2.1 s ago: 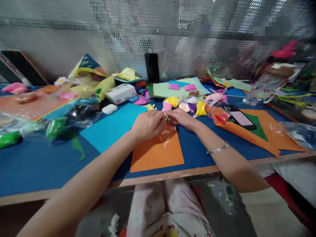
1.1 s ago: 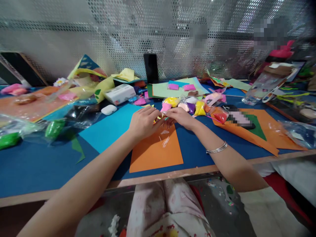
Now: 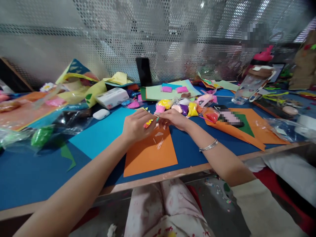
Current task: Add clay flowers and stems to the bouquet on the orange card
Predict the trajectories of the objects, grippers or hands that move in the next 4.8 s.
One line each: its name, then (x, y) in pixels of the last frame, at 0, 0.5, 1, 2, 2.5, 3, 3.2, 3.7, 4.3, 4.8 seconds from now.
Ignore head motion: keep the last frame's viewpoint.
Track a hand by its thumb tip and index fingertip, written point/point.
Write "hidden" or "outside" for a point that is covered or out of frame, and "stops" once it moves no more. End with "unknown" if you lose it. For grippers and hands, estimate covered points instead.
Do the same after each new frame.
right hand: (153, 114)/(157, 123) (155, 109)/(161, 120) (155, 113)/(162, 120) (154, 111)/(160, 120) (154, 112)/(158, 120) (154, 112)/(160, 121) (154, 115)/(158, 121) (155, 114)/(156, 120) (152, 113)/(156, 120) (156, 110)/(159, 117)

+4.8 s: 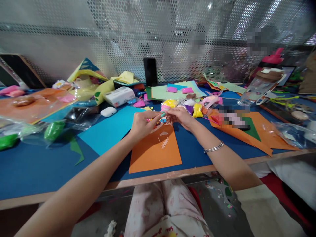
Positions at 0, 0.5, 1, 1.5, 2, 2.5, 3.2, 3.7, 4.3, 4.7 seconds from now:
left hand: (164, 114)/(165, 116) (163, 116)/(165, 117) (163, 116)/(166, 115) (165, 116)/(166, 118) (164, 116)/(164, 120) (163, 118)/(166, 117) (163, 118)/(166, 120) (163, 123)/(164, 126) (161, 124)/(162, 128) (161, 124)/(160, 129)
right hand: (162, 110)/(164, 116) (161, 111)/(165, 119) (161, 112)/(165, 119) (161, 113)/(165, 121) (160, 112)/(164, 121) (159, 113)/(163, 121) (157, 114)/(163, 124) (156, 118)/(161, 126) (157, 118)/(158, 126) (158, 119)/(157, 126)

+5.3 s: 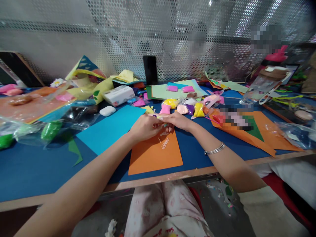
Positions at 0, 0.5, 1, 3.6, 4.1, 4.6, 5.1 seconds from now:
right hand: (159, 119)/(158, 127) (159, 119)/(159, 127) (158, 120)/(159, 127) (158, 119)/(157, 125) (157, 119)/(163, 131) (158, 119)/(161, 129) (158, 119)/(165, 132)

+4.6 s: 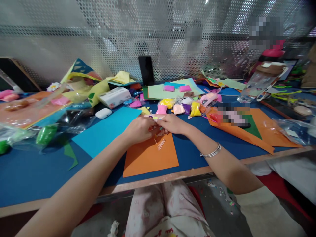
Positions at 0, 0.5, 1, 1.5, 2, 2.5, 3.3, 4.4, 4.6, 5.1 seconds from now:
right hand: (154, 119)/(157, 130) (154, 120)/(161, 132) (154, 120)/(158, 131) (155, 120)/(156, 129) (154, 120)/(155, 128) (154, 120)/(161, 131) (155, 117)/(166, 127) (160, 116)/(166, 124) stops

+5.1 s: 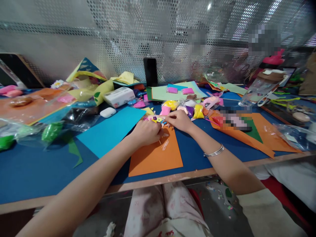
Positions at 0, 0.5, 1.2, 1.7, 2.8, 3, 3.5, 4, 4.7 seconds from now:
multicolored clay flower bouquet: (156, 120) (154, 122) (162, 122) (161, 123) (156, 122) (156, 122) (155, 123) stops
left hand: (162, 130)/(155, 133) (165, 132)/(158, 136) (161, 121)/(158, 127) (159, 117)/(154, 122) (167, 119)/(166, 119) (167, 120)/(164, 123) (165, 119)/(168, 120) (160, 115)/(161, 115) (162, 118)/(158, 121)
right hand: (165, 118)/(171, 125) (164, 119)/(170, 126) (161, 118)/(164, 123) (164, 122)/(162, 123) (170, 124)/(160, 125) (170, 126)/(159, 128) (169, 122)/(163, 122) (164, 110)/(161, 115) (164, 115)/(159, 117)

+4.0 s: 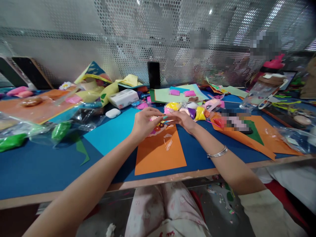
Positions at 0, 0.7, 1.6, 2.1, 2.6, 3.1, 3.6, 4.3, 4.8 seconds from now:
left hand: (164, 116)/(164, 116) (165, 119)/(161, 122) (169, 120)/(169, 122) (166, 120)/(167, 119) (163, 120)/(164, 118) (165, 115)/(161, 117) (168, 116)/(162, 119) (166, 116)/(162, 118) (164, 114)/(164, 118)
right hand: (167, 111)/(164, 116) (167, 116)/(162, 118) (166, 117)/(166, 126) (169, 111)/(162, 118) (173, 100)/(157, 118) (161, 124)/(160, 117) (161, 125)/(160, 123) (161, 123)/(161, 125) (162, 121)/(163, 127)

